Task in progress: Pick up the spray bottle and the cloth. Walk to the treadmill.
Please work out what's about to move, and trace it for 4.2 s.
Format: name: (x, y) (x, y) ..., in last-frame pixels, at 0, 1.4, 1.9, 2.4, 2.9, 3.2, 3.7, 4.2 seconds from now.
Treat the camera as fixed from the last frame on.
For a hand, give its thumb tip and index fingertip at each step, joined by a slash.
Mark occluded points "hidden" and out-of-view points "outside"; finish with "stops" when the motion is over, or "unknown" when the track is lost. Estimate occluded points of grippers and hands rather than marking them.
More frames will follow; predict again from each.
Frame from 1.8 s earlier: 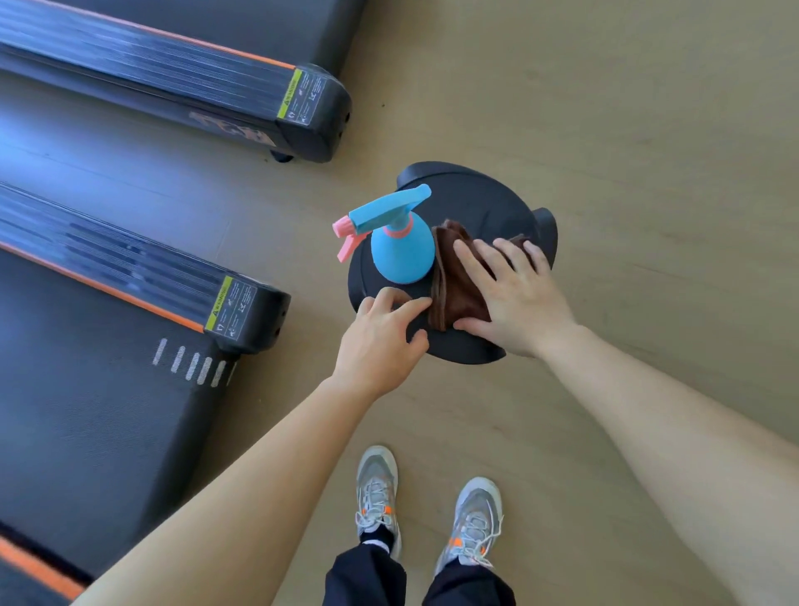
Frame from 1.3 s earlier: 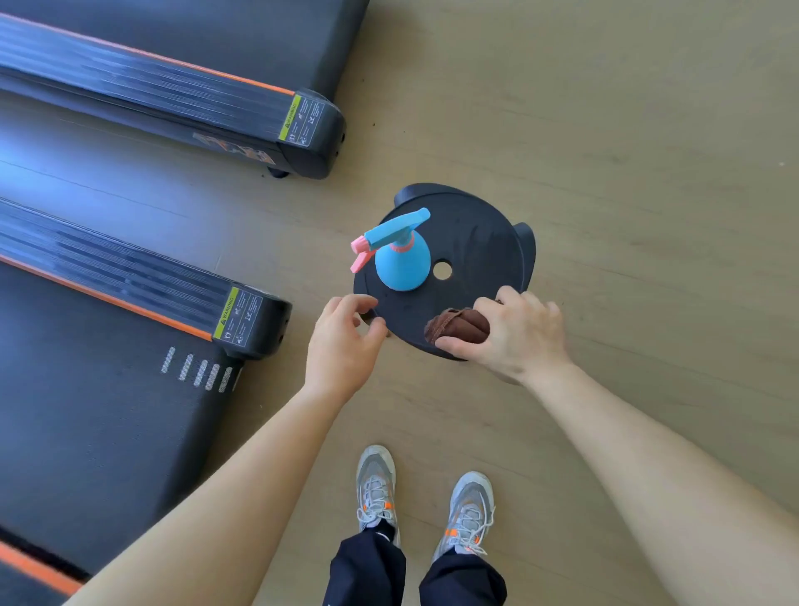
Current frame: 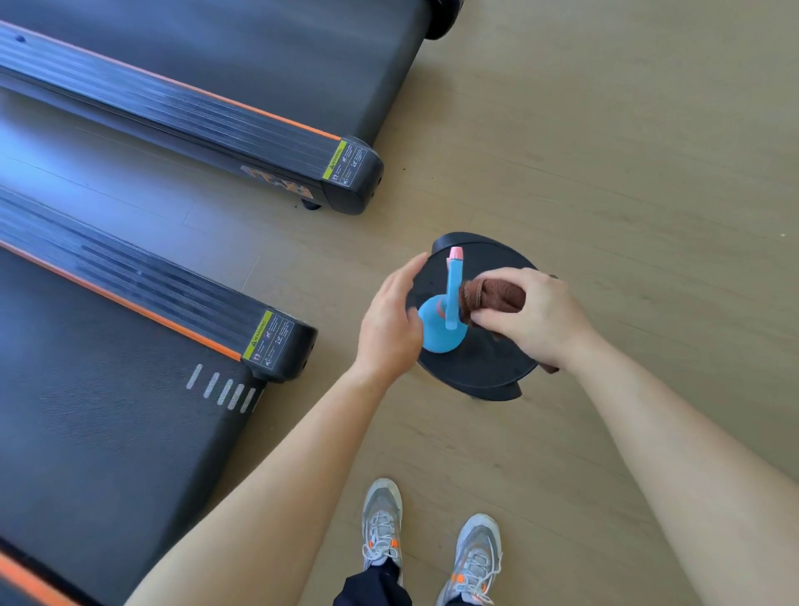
blue spray bottle: (442, 316) outside outside hidden hidden hidden outside outside
brown cloth: (496, 300) outside outside hidden hidden hidden outside outside
left hand: (415, 314)/(424, 258) outside outside unknown
right hand: (472, 314)/(471, 283) outside unknown

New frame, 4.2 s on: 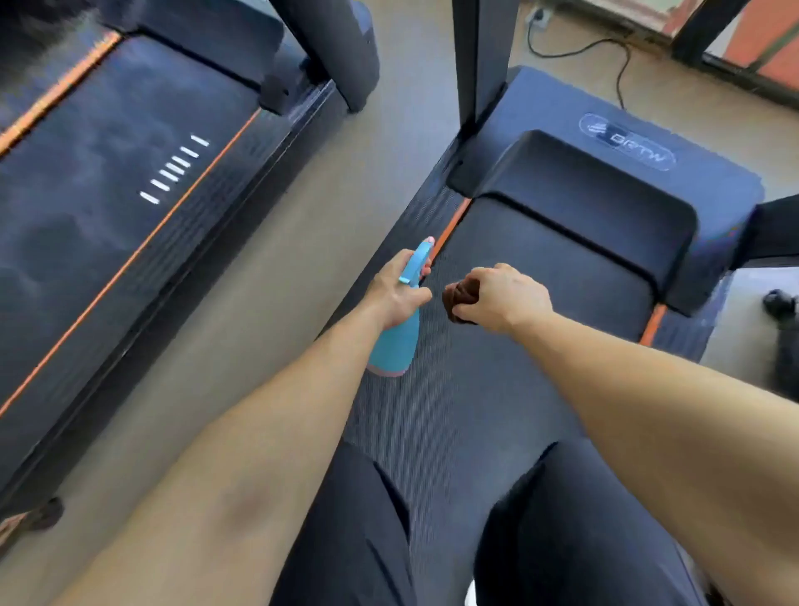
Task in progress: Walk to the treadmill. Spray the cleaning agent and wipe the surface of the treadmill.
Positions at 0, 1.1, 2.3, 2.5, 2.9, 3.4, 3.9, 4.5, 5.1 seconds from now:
blue spray bottle: (399, 321) (461, 284) (449, 285) (450, 286) (447, 282) (437, 270) (437, 265) (438, 263) (430, 279)
brown cloth: (463, 300) (510, 257) (496, 281) (496, 281) (504, 271) (483, 246) (474, 251) (474, 267) (473, 246)
left hand: (423, 294)/(429, 270) (476, 271)/(481, 253) (474, 265)/(467, 264) (475, 270)/(476, 266) (472, 264)/(473, 255) (460, 250)/(461, 240) (454, 243)/(460, 232) (459, 240)/(461, 234) (449, 258)/(455, 246)
right hand: (454, 307)/(469, 293) (502, 267)/(508, 249) (486, 291)/(496, 276) (486, 291)/(496, 276) (495, 280)/(505, 266) (471, 260)/(481, 242) (469, 264)/(473, 247) (469, 281)/(473, 266) (472, 258)/(475, 241)

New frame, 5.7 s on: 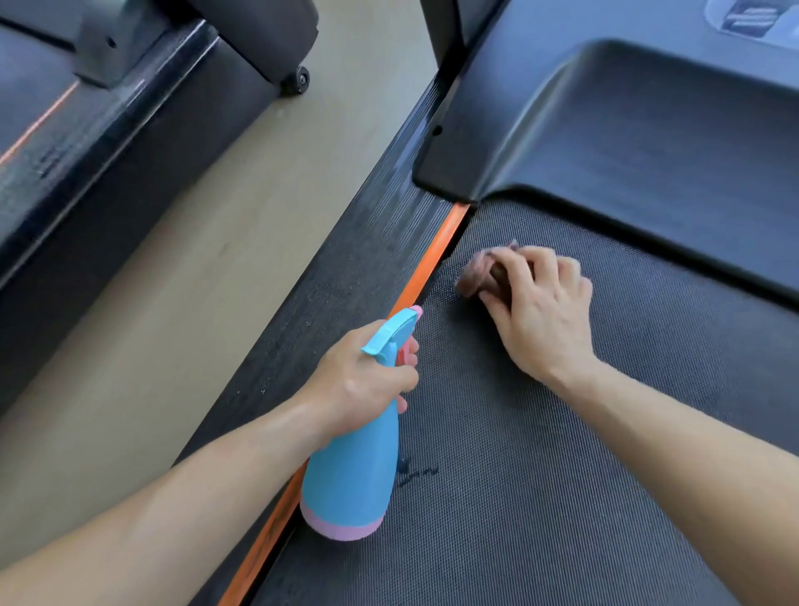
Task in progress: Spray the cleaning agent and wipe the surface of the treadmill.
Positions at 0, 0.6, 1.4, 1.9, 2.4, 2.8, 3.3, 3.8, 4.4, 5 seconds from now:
blue spray bottle: (357, 435) (354, 408) (359, 399) (413, 387) (540, 446) (536, 467) (517, 400) (531, 388) (521, 406) (501, 396)
brown cloth: (488, 274) (479, 226) (450, 331) (487, 367) (688, 526) (637, 520) (718, 327) (695, 316) (626, 429) (597, 410)
left hand: (405, 373)/(427, 335) (397, 346)/(420, 298) (402, 344)/(422, 307) (464, 336)/(500, 283) (621, 431)/(636, 394) (627, 460)/(622, 442) (583, 372)/(603, 353) (616, 367)/(614, 339) (584, 376)/(601, 362) (570, 367)/(581, 352)
right hand: (486, 292)/(501, 255) (475, 233)/(486, 215) (454, 350)/(455, 319) (490, 391)/(490, 356) (681, 556)/(690, 508) (629, 551)/(640, 504) (702, 340)/(733, 326) (686, 334)/(715, 317) (621, 447)/(637, 425) (597, 425)/(611, 394)

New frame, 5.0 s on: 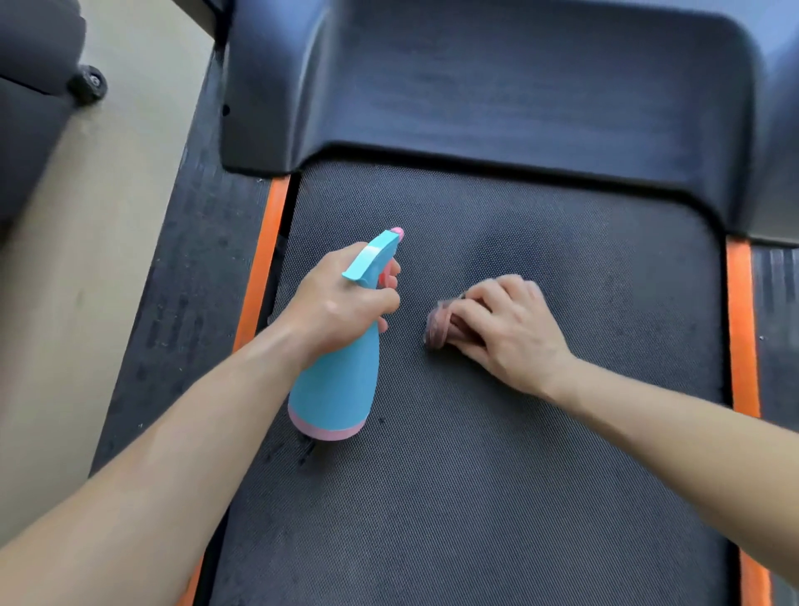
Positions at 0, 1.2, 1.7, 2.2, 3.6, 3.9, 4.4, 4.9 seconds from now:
blue spray bottle: (342, 347) (343, 352) (412, 362) (494, 367) (481, 322) (487, 323) (490, 316) (500, 319)
brown cloth: (451, 325) (464, 229) (523, 235) (602, 369) (567, 317) (591, 229) (587, 241) (583, 253)
left hand: (391, 302)/(398, 285) (394, 310)/(405, 276) (470, 332)/(481, 309) (554, 340)/(567, 329) (539, 285)/(546, 266) (550, 285)/(553, 257) (543, 276)/(549, 252) (550, 287)/(546, 271)
right hand: (453, 337)/(459, 308) (464, 240)/(487, 225) (521, 250)/(543, 237) (602, 386)/(617, 362) (567, 332)/(586, 317) (587, 247)/(614, 235) (590, 260)/(618, 245) (582, 265)/(607, 257)

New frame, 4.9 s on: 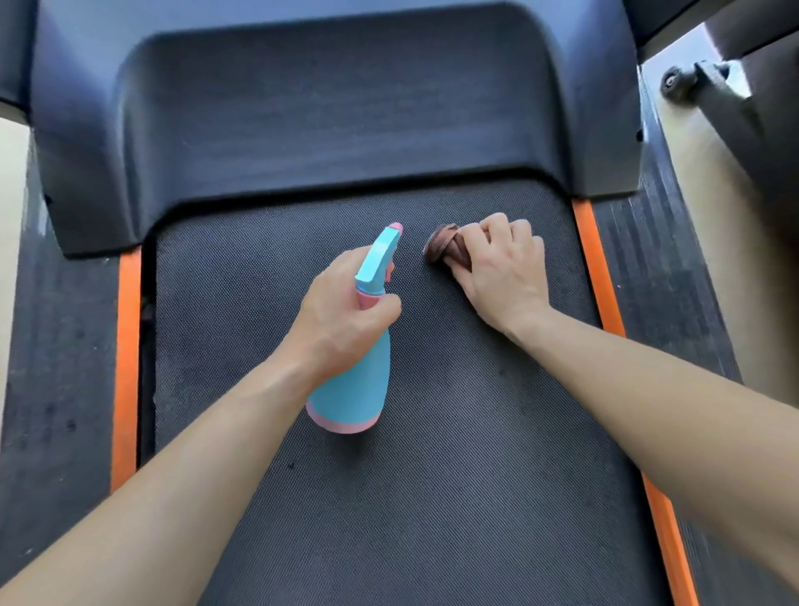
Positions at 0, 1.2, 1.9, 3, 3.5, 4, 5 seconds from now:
blue spray bottle: (357, 342) (383, 353) (408, 349) (401, 464) (339, 418) (372, 401) (377, 393)
brown cloth: (449, 247) (482, 353) (512, 283) (523, 400) (516, 246) (522, 284) (503, 335)
left hand: (392, 300)/(394, 283) (424, 326)/(440, 283) (452, 319)/(469, 274) (462, 438)/(464, 420) (388, 388)/(407, 345) (422, 374)/(444, 331) (423, 363)/(443, 326)
right hand: (451, 260)/(473, 245) (487, 358)/(496, 334) (522, 302)/(540, 287) (526, 423)/(540, 393) (520, 262)/(544, 251) (534, 293)/(555, 288) (507, 343)/(525, 326)

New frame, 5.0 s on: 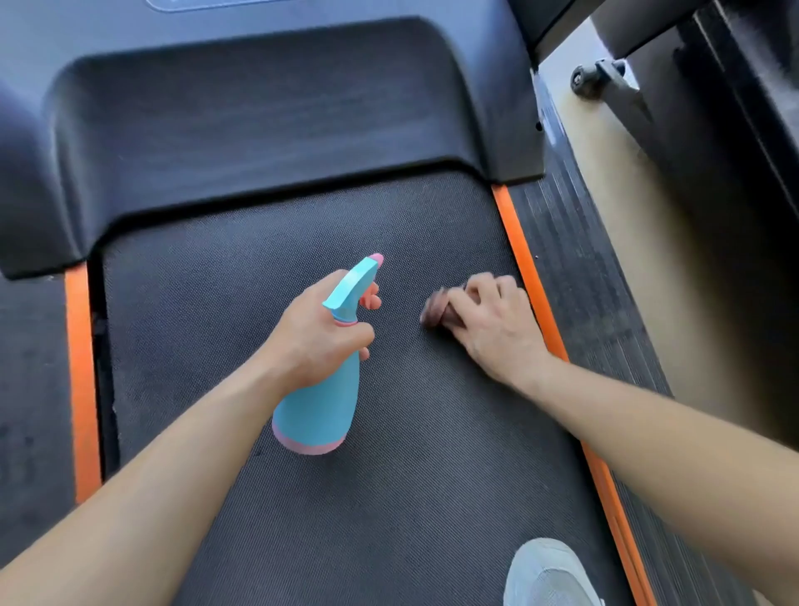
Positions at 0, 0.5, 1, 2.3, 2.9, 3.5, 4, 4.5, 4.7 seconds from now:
blue spray bottle: (326, 365) (279, 380) (272, 402) (405, 503) (398, 500) (375, 487) (379, 488) (380, 484) (373, 483)
brown cloth: (444, 310) (405, 337) (406, 353) (491, 442) (488, 475) (483, 357) (493, 342) (494, 324) (511, 417)
left hand: (364, 333)/(380, 300) (313, 343)/(332, 301) (310, 368)/(329, 327) (458, 480)/(471, 440) (454, 463)/(453, 452) (421, 444)/(433, 421) (423, 447)/(440, 415) (422, 443)/(440, 415) (418, 442)/(433, 412)
right hand: (449, 317)/(463, 300) (409, 342)/(419, 322) (413, 363)/(423, 341) (488, 464)/(502, 435) (488, 496)/(501, 465) (489, 368)/(511, 360) (505, 358)/(524, 354) (502, 342)/(522, 341) (520, 434)/(541, 428)

